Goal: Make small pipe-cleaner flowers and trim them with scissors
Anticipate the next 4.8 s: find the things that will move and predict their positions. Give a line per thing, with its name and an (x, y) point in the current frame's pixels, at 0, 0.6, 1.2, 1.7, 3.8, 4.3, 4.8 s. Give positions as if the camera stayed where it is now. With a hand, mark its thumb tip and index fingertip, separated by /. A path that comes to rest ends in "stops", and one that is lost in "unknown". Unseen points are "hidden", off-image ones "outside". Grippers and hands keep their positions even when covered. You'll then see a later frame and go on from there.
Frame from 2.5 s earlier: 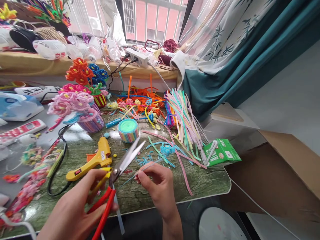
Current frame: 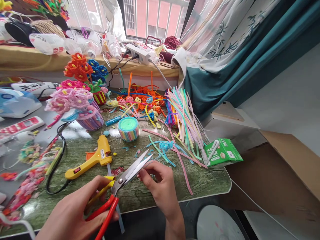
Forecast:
scissors with red and yellow handles: (118, 185) (120, 191) (120, 190) (108, 175) hidden hidden hidden
light blue pipe-cleaner flower with stem: (165, 147) (159, 145) (159, 146) (157, 147) (165, 153) (164, 148) (163, 151)
left hand: (113, 204)/(111, 194) (119, 198)/(114, 188) (118, 205)/(115, 195) (126, 183)/(118, 187) unknown
right hand: (137, 172)/(138, 181) (144, 180)/(146, 190) (143, 178)/(144, 189) (134, 175)/(134, 186) (133, 170)/(128, 183) (135, 170)/(133, 182) (128, 174)/(128, 178)

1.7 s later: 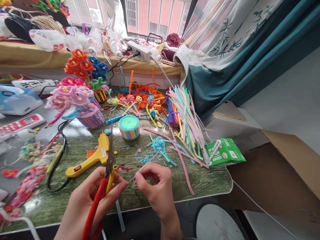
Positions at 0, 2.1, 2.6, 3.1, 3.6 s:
scissors with red and yellow handles: (109, 173) hidden hidden hidden (98, 173)
light blue pipe-cleaner flower with stem: (158, 145) (166, 152) (166, 147) (164, 150) (158, 150)
right hand: (135, 174)/(135, 184) (134, 169)/(129, 181) (136, 169)/(134, 181) (129, 173)/(129, 177) (149, 158)/(146, 162)

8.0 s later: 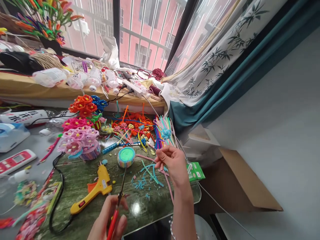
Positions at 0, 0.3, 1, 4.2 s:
scissors with red and yellow handles: hidden (114, 212) (100, 201) hidden
light blue pipe-cleaner flower with stem: (166, 135) (166, 154) (161, 163) (167, 172)
right hand: (153, 149)/(157, 156) (154, 180)/(155, 184) (139, 199)/(142, 195) (141, 188)/(137, 194)

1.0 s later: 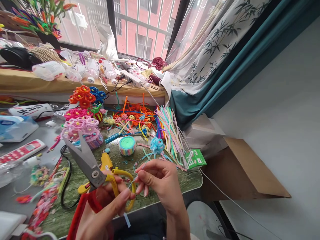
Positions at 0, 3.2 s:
light blue pipe-cleaner flower with stem: (156, 147) (161, 154)
right hand: (130, 177)/(135, 175) (134, 169)/(132, 175)

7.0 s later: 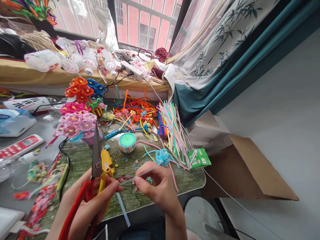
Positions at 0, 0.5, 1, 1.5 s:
scissors with red and yellow handles: hidden (111, 165) (116, 159) hidden
light blue pipe-cleaner flower with stem: (162, 158) (155, 141) (165, 126) (164, 135)
right hand: (132, 180)/(133, 187) (134, 157)/(130, 162) (147, 125)/(145, 131) (148, 128)/(145, 133)

